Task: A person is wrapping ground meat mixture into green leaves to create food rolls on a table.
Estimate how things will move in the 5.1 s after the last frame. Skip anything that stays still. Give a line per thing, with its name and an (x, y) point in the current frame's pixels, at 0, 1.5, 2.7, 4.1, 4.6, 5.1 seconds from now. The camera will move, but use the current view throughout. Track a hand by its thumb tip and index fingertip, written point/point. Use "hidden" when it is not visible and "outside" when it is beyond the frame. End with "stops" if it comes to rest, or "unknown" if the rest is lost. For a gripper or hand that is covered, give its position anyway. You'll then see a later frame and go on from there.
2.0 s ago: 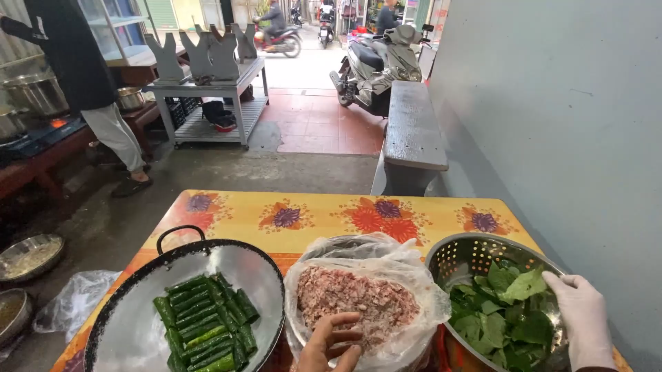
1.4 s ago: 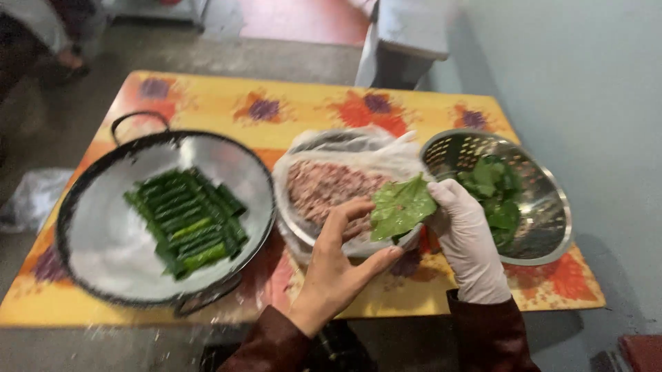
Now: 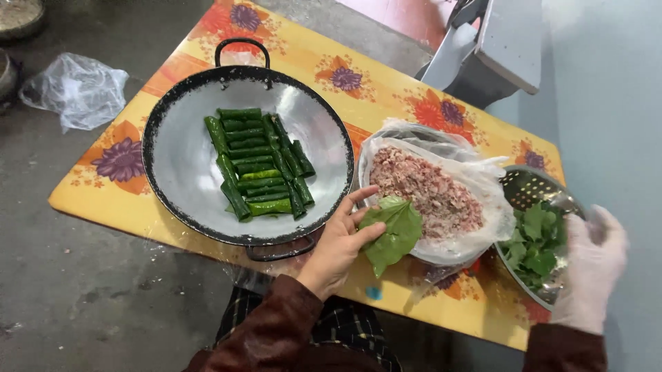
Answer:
light green leaf: (392, 232) (398, 234) (395, 227) (424, 227) (413, 222) (425, 219)
small portion of ground meat: hidden hidden hidden (448, 201) (420, 208) (420, 210)
left hand: (383, 227)/(377, 189) (399, 211)/(399, 202) (393, 203)/(392, 196) (414, 217)/(422, 197) (419, 206)/(414, 198) (409, 193)/(418, 188)
right hand: (570, 218)/(596, 208) (433, 235)/(473, 175) (434, 231)/(469, 199) (447, 200)/(449, 184) (446, 206)/(442, 193) (490, 210)/(480, 205)

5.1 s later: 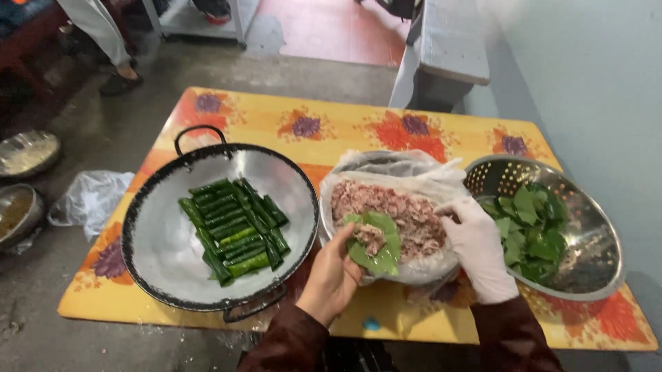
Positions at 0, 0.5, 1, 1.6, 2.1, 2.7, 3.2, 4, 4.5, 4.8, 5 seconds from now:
light green leaf: (376, 245) (367, 251) (370, 273) (367, 271) (365, 281) (356, 270) (353, 264) (362, 278) (359, 275) (359, 278) (361, 282)
small portion of ground meat: (369, 238) (378, 234) (374, 251) (374, 249) (367, 250) (359, 252) (351, 245) (365, 254) (363, 266) (362, 260) (360, 261)
left hand: (352, 226)/(365, 217) (357, 245)/(362, 224) (367, 249)/(370, 235) (352, 280)/(356, 253) (363, 260)/(365, 249) (344, 250)/(353, 250) (327, 239)/(337, 234) (348, 257)/(360, 246) (346, 262)/(356, 248) (347, 264)/(357, 250) (352, 265)/(359, 249)
right hand: (444, 218)/(435, 215) (367, 244)/(363, 213) (369, 257)/(358, 239) (362, 258)/(361, 231) (359, 258)/(352, 247) (391, 196)/(390, 180) (390, 199)/(387, 201) (355, 264)/(358, 240) (354, 275)/(352, 252) (357, 268)/(355, 248) (354, 266)/(354, 250)

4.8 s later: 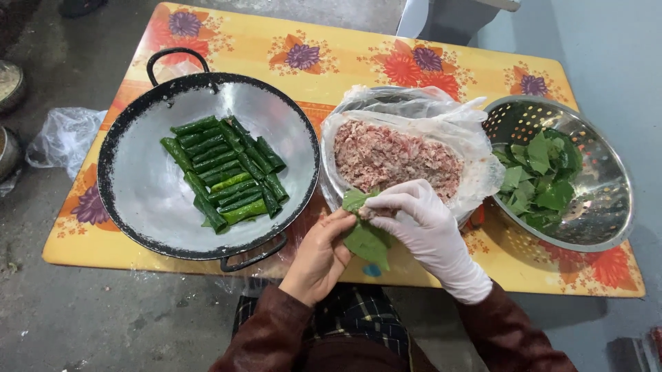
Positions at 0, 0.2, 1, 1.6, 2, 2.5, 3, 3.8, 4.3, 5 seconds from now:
light green leaf: (366, 230) (369, 235) (365, 243) (354, 225) (350, 222) (354, 221) (358, 231) (362, 236) (361, 239) (343, 204)
small portion of ground meat: (372, 213) (370, 214) (364, 209) (360, 205) (350, 206) (356, 203) (359, 206) (355, 215) (363, 216) (361, 212)
left hand: (354, 216)/(364, 201) (361, 218)/(367, 201) (365, 219)/(368, 207) (347, 206)/(352, 197) (325, 205)/(340, 199) (338, 207)/(348, 194) (351, 215)/(356, 202) (362, 222)/(359, 198) (358, 218)/(354, 209) (354, 211)/(351, 204)
right hand: (368, 222)/(367, 201) (365, 219)/(366, 202) (363, 219)/(357, 204) (393, 163)/(392, 151) (394, 140)/(397, 140) (366, 191)/(363, 182) (351, 211)/(350, 195) (370, 214)/(371, 204) (379, 250)/(362, 204) (359, 205)/(359, 185)

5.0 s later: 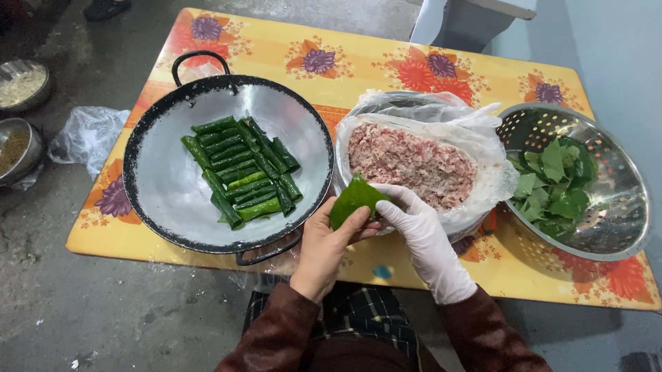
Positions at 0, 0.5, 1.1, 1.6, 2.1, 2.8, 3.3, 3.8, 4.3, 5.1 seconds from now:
light green leaf: (357, 202) (372, 214) (425, 256) (482, 316) hidden hidden hidden hidden hidden hidden
dark green leaf: hidden hidden hidden (603, 207) (572, 196) (377, 186) (358, 209) (346, 212) (347, 219) (366, 232)
small portion of ground meat: (374, 210) (373, 207) (427, 223) hidden hidden hidden (364, 191) hidden hidden (355, 208)
left hand: (368, 208)/(364, 202) (332, 185)/(371, 196) (411, 252)/(441, 192) (474, 339)/(506, 300) (484, 309)/(500, 287) (362, 169)/(359, 161) (363, 187)/(363, 169) (347, 188)/(354, 182) (350, 194)/(354, 189) (342, 201)/(363, 195)
right hand: (373, 202)/(373, 184) (399, 201)/(382, 219) (427, 228)/(423, 210) (616, 235)/(613, 231) (591, 201)/(576, 204) (421, 218)/(412, 203) (360, 194)/(346, 175) (351, 205)/(344, 181) (345, 206)/(340, 190) (349, 220)/(351, 196)

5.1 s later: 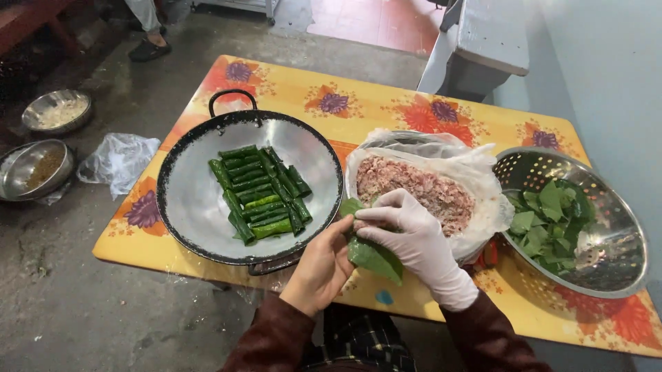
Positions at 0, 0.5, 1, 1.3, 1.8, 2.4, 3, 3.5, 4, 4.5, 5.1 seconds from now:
dark green leaf: (370, 248) (372, 251) (371, 254) (373, 256) (368, 242) (369, 230) (367, 226) (367, 224) (366, 224) (369, 227) (363, 232)
small portion of ground meat: (361, 224) (363, 226) (362, 231) (370, 237) (363, 227) (365, 216) (363, 210) (364, 208) (361, 207) (368, 206) (362, 211)
left hand: (349, 218)/(369, 215) (357, 228)/(372, 219) (368, 238)/(377, 224) (365, 242)/(372, 231) (354, 237)/(333, 226) (358, 232)/(348, 216) (354, 207)/(364, 206) (354, 204)/(371, 206) (352, 202)/(369, 205) (357, 204)/(364, 204) (345, 212)/(356, 208)
right hand: (355, 234)/(359, 213) (364, 231)/(362, 214) (359, 239)/(360, 219) (379, 249)/(374, 222) (404, 177)/(408, 163) (414, 189)/(413, 183) (409, 176)/(412, 176) (394, 198)/(403, 196) (403, 193)/(403, 197) (376, 211)/(368, 199) (360, 220)/(360, 202)

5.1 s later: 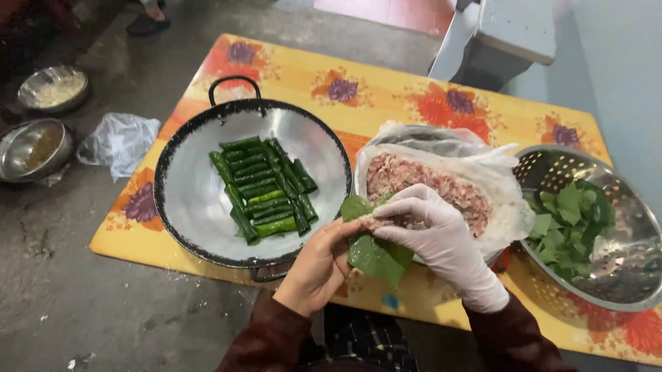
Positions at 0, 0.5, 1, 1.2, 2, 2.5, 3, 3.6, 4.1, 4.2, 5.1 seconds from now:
dark green leaf: (376, 245) (384, 259) (388, 258) (388, 252) (380, 256) (376, 218) (365, 234) (364, 230) (289, 158) (286, 138) (298, 139)
small portion of ground meat: (376, 222) (380, 235) (386, 233) hidden hidden hidden hidden hidden hidden hidden hidden
left hand: (358, 222)/(369, 217) (373, 235)/(386, 229) (370, 230)/(384, 227) (372, 230)/(386, 206) (376, 235)/(378, 227) (390, 246)/(384, 218) (373, 246)/(366, 239) (366, 240)/(359, 228) (255, 210)/(226, 170) (208, 214)/(175, 183) (290, 218)/(270, 185)
right hand: (375, 234)/(376, 214) (379, 243)/(376, 222) (385, 250)/(384, 217) (380, 231)/(377, 217) (385, 230)/(386, 228) (391, 214)/(393, 215) (379, 233)/(379, 225) (374, 232)/(376, 224) (297, 166)/(304, 156) (289, 140)/(295, 134) (403, 139)/(399, 125)

